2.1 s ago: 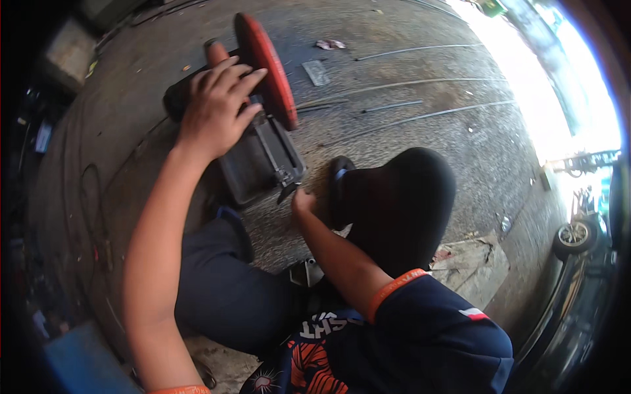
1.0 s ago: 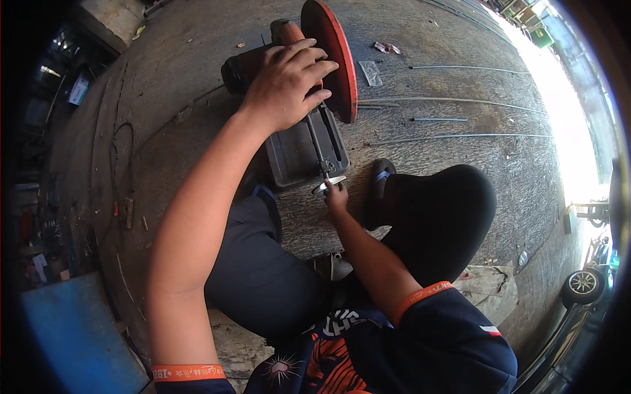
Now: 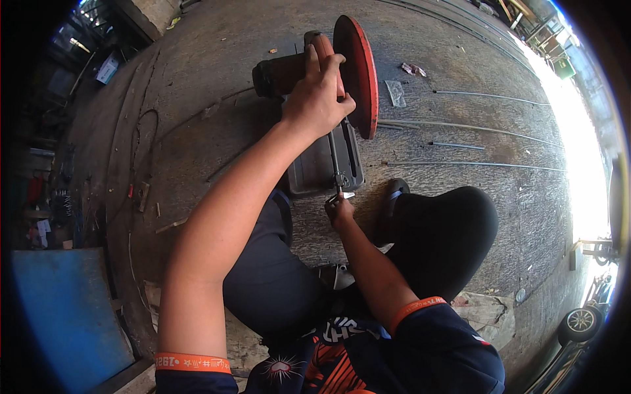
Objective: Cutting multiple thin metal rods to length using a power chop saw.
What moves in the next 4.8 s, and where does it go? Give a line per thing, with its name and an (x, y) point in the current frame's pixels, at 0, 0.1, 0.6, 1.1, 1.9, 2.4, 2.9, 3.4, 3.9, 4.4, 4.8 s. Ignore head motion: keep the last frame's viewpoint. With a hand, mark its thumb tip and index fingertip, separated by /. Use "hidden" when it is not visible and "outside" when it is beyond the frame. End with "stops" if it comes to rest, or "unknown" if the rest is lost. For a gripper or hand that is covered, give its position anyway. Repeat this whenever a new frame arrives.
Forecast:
right hand: (340, 192)/(337, 197) (340, 192)/(335, 196) (352, 190)/(345, 194) (350, 195)/(348, 195) (344, 191)/(338, 190) (348, 196)/(339, 198) (347, 195)/(339, 191) (348, 195)/(339, 194) (352, 195)/(346, 191) (355, 193)/(347, 192) (347, 195)/(344, 193)

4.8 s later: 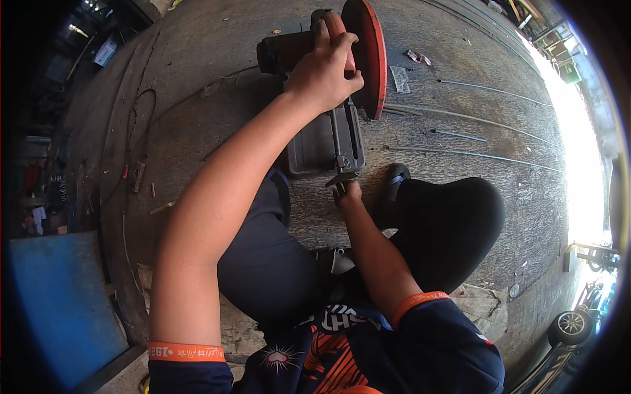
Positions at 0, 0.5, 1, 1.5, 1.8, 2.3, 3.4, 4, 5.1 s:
right hand: (346, 178)/(344, 176) (352, 179)/(340, 178) (354, 177)/(348, 177) (347, 177)/(337, 175) (351, 179)/(345, 177) (352, 179)/(347, 181) (337, 178)/(342, 152) stops

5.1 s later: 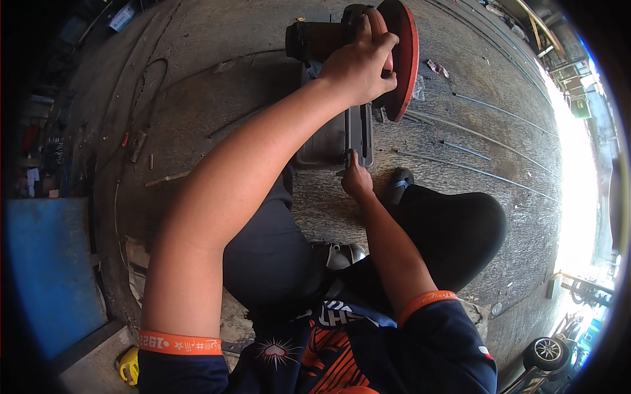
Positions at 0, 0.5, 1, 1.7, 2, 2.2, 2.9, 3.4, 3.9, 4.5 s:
red chop saw: (351, 76) (352, 75) (352, 74) (353, 73) (353, 73) (353, 74) (352, 76) (351, 74) (361, 62) (364, 68)
long thin metal rod: (487, 137) (487, 137) (487, 137) (487, 137) (487, 137) (487, 137) (487, 137) (487, 137) (468, 126) (441, 132)
left hand: (390, 78)/(390, 38) (393, 76)/(392, 40) (394, 75)/(392, 37) (393, 75)/(391, 39) (393, 76)/(393, 38) (396, 73)/(395, 32) (393, 78)/(389, 35) (395, 64)/(398, 29) (399, 6)/outside (407, 12)/outside
right hand: (348, 177)/(354, 151) (346, 178)/(354, 155) (346, 173)/(354, 154) (350, 178)/(357, 148) (344, 181)/(358, 147) (342, 181)/(363, 155) (341, 178)/(344, 184) (397, 141)/(398, 143) (425, 114)/(428, 114) (414, 122)/(412, 126)

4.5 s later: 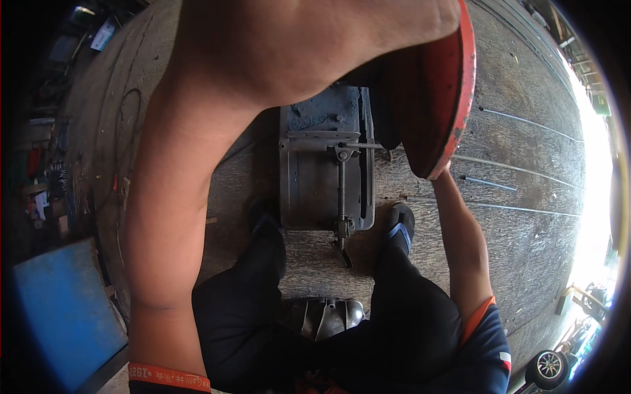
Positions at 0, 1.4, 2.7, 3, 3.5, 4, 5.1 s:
red chop saw: (360, 103) (363, 88) stops
long thin metal rod: (463, 159) (398, 146) (412, 148) (421, 149) (420, 147) (413, 145) (400, 143)
short thin metal rod: (245, 148) (232, 173) (297, 149) (299, 149) (307, 144) stops
left hand: (443, 55)/outside (227, 179)/(225, 172) (285, 147)/(283, 147) (282, 148)/(278, 149) (274, 142)/(278, 144) stops
right hand: (430, 146)/(428, 148) (409, 163)/(405, 164) (387, 157)/(387, 153) (412, 159)/(410, 155) (425, 145)/(425, 132) (415, 148)/(414, 135) (422, 139)/(420, 132)

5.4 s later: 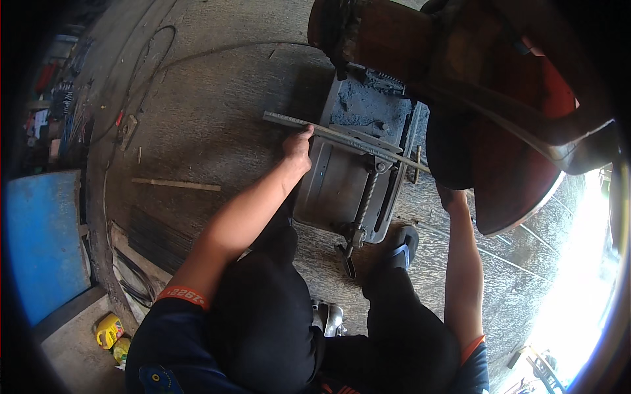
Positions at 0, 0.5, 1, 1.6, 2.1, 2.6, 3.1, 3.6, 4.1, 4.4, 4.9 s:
red chop saw: (424, 106) (424, 106) (429, 124) (389, 176) (388, 174) (423, 131) (424, 116) stops
long thin metal rod: (429, 170) (426, 169) (414, 161) stops
short thin metal rod: (333, 138) (334, 138) (332, 135) (282, 111) (309, 123) (337, 137) stops
right hand: (447, 171)/(446, 164) (505, 140)/(502, 123) (534, 76)/(534, 55) (441, 230)/(480, 202) (432, 227)/(469, 207) (548, 119)/(543, 100) (412, 165)/(412, 157) (414, 163)/(418, 160) stops

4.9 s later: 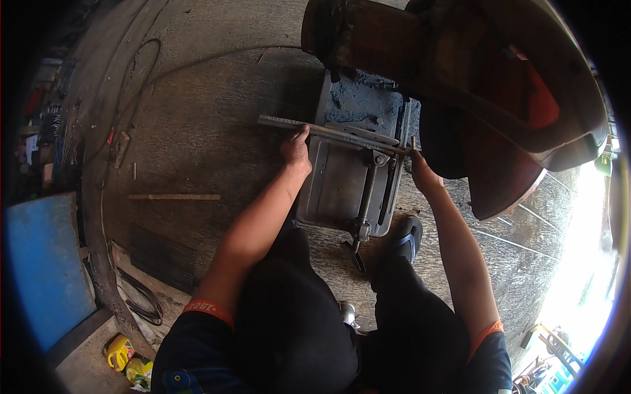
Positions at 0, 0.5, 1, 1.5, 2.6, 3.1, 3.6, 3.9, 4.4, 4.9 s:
red chop saw: (416, 108) (416, 108) (416, 108) (419, 114) (392, 179) (383, 192) (382, 183) (382, 182) (382, 173) (375, 183)
short thin metal rod: (331, 137) (332, 136) (331, 135) (326, 134) (274, 111) stops
right hand: (412, 157)/(412, 152) (417, 163)/(412, 152) (418, 164)/(417, 151) (513, 57)/(510, 42) (461, 191)/(489, 162) (457, 189)/(487, 163) (459, 195)/(490, 166) (456, 190)/(487, 164) (481, 98)/(480, 89) (481, 116)/(489, 99)

